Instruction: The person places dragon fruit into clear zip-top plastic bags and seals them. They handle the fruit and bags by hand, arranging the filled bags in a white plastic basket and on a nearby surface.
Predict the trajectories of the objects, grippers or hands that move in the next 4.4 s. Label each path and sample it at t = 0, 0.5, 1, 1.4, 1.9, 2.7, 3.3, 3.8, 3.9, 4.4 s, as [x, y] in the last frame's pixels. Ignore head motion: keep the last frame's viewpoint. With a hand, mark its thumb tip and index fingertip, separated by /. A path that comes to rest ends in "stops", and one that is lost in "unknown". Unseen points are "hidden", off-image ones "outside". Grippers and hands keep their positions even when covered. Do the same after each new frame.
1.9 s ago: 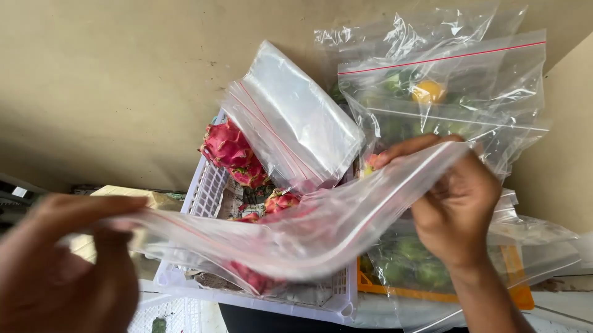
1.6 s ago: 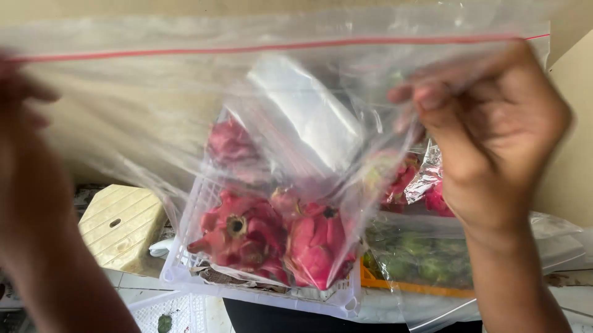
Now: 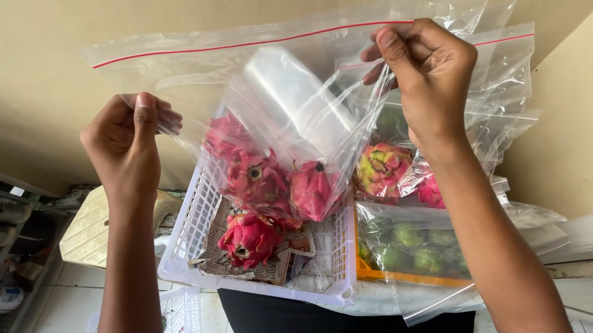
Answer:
clear zip-top bag with two dragon fruits: [273, 128] [275, 135] [277, 147] [284, 174] [278, 173] [304, 139] hidden [566, 169] [540, 187] [472, 167]
left hand: [145, 93]/[167, 111] [145, 109]/[169, 130] [171, 85]/[176, 91] [213, 112]/[219, 125] [128, 95]/[143, 121] outside/[153, 24] outside outside/[386, 17] [400, 9]/[390, 58] [378, 41]/[373, 65]
right hand: [380, 33]/[378, 40] [397, 48]/[395, 50] [376, 71]/[443, 1] [220, 122]/[226, 112] [344, 137]/[347, 134] [474, 50]/[469, 60] unknown

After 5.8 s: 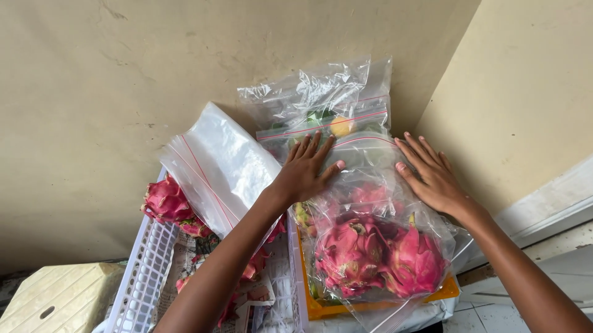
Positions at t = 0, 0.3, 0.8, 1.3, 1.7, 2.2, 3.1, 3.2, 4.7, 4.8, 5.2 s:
clear zip-top bag with two dragon fruits: [375, 220] [375, 219] [367, 217] [367, 217] [367, 217] [372, 213] [360, 197] [360, 194] [366, 201] [368, 203] [374, 214]
left hand: [343, 165]/[333, 137] [340, 161]/[329, 134] [209, 175]/[179, 151] [276, 232]/[278, 199] [318, 285]/[309, 282] [362, 286]/[373, 290] [357, 304]/[377, 314] outside outside/[399, 328] unknown
right hand: [399, 166]/[395, 141] [400, 166]/[395, 143] [383, 221]/[375, 184] [319, 330]/[312, 298] [489, 265]/[486, 261] [437, 302]/[436, 296] [417, 266]/[425, 265] [413, 262]/[424, 264] [406, 284]/[426, 265] [404, 287]/[426, 270] [409, 292]/[442, 279]

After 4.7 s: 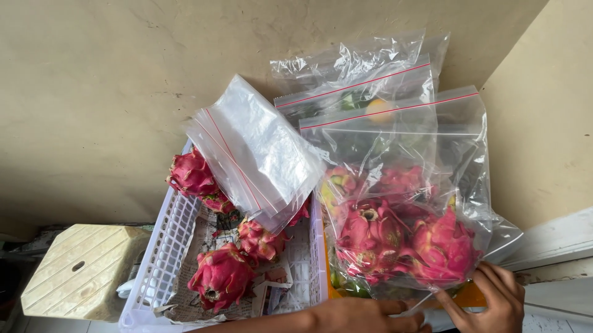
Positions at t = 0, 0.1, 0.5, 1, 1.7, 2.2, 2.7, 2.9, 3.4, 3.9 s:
clear zip-top bag with two dragon fruits: [400, 194] [402, 196] [409, 209] [411, 217] stops
empty clear zip-top bag: hidden hidden hidden hidden [272, 165] [284, 54] [290, 69] [238, 124] [306, 147] [256, 179]
right hand: [437, 287]/[463, 270] [434, 289]/[461, 275] [442, 297]/[483, 288] [368, 262]/[376, 237] [285, 131]/[287, 143] outside outside [296, 108]/[275, 120] [336, 58]/[340, 66] outside/[373, 19]

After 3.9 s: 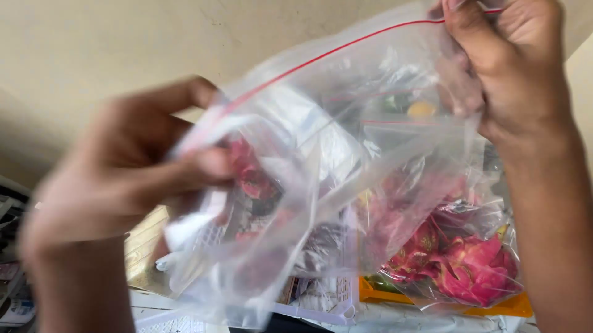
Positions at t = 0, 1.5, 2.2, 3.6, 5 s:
empty clear zip-top bag: [320, 157] [385, 230] [371, 232] [297, 283] [291, 245]
left hand: [235, 161]/[235, 148] [300, 161]/[299, 166] [287, 154]/[284, 153] unknown
right hand: outside/[432, 23] [315, 173]/[322, 151] [300, 161]/[312, 141] [314, 284]/[314, 258] [314, 286]/[327, 268]

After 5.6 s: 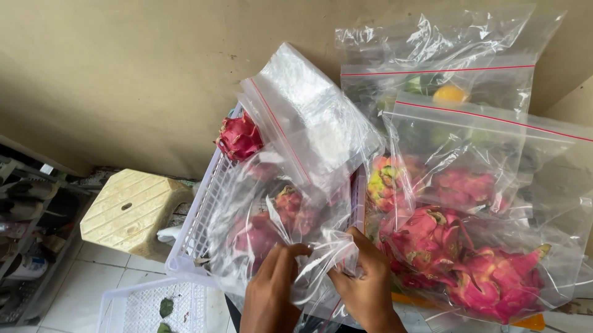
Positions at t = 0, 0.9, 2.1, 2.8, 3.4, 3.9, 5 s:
empty clear zip-top bag: [283, 236] [313, 241] [309, 247] [305, 241] [304, 243] [290, 244] [284, 252]
left hand: [291, 285]/[301, 260] [309, 287]/[290, 244] [290, 230]/[287, 217] [293, 236]/[288, 230] [286, 241]/[294, 226] [292, 239]/[291, 205] [271, 260]/[254, 229]
right hand: [326, 260]/[333, 255] [324, 253]/[336, 269] [325, 234]/[335, 190] [326, 234]/[338, 196] [334, 221]/[348, 198] [329, 211]/[308, 181] [327, 224]/[321, 217]

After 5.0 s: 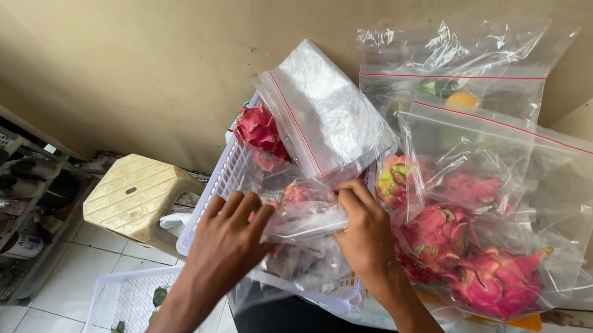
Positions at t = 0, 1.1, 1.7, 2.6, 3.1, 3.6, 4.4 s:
empty clear zip-top bag: [296, 236] [301, 228] [292, 243] [293, 234] [297, 236] [282, 224] [271, 228]
left hand: [283, 243]/[269, 212] [241, 217]/[258, 197] [267, 227]/[248, 219] [256, 231]/[257, 214] [275, 259]/[276, 190] [247, 206]/[239, 190] [222, 197]/[221, 195]
right hand: [338, 212]/[334, 204] [351, 226]/[343, 197] [341, 221]/[326, 198] [343, 227]/[328, 198] [342, 207]/[343, 190] [317, 225]/[328, 207] [319, 242]/[319, 223]

